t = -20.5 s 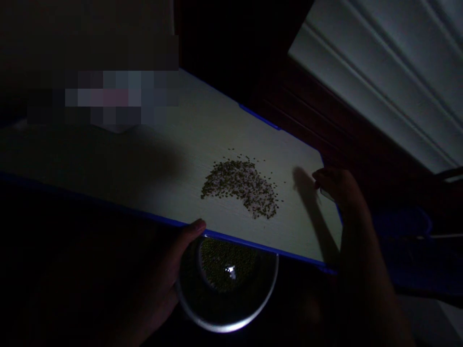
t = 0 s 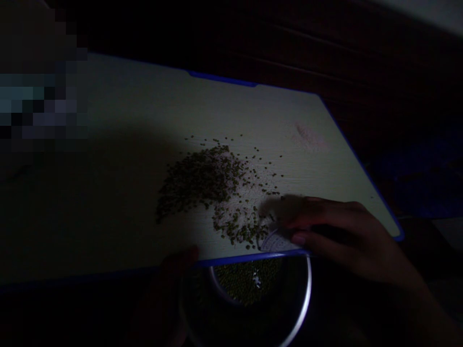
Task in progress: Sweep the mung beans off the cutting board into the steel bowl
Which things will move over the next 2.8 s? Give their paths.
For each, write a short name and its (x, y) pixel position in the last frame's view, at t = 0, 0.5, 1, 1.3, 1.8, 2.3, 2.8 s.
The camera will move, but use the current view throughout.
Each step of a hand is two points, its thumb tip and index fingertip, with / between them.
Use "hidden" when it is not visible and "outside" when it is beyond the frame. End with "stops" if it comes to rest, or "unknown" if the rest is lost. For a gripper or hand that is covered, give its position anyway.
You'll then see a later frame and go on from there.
small white paper card: (279, 241) (277, 241) (280, 230) (277, 240) (284, 230) (295, 167) (308, 219)
steel bowl: hidden (249, 298) (250, 299) (252, 294) (253, 284) (251, 283) (243, 272)
right hand: (291, 240)/(282, 231) (288, 238)/(279, 230) (287, 226)/(279, 217) (282, 237)/(272, 227) (285, 237)/(275, 223) (304, 158)/(298, 147) (332, 222)/(325, 202)

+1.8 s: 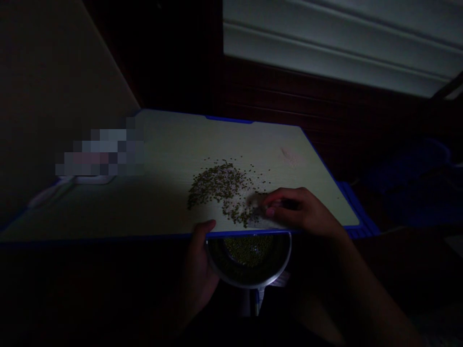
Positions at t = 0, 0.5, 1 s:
small white paper card: (266, 212) (276, 175) (286, 210)
right hand: (267, 215)/(262, 208) (279, 168)/(278, 162) (300, 209)/(299, 198)

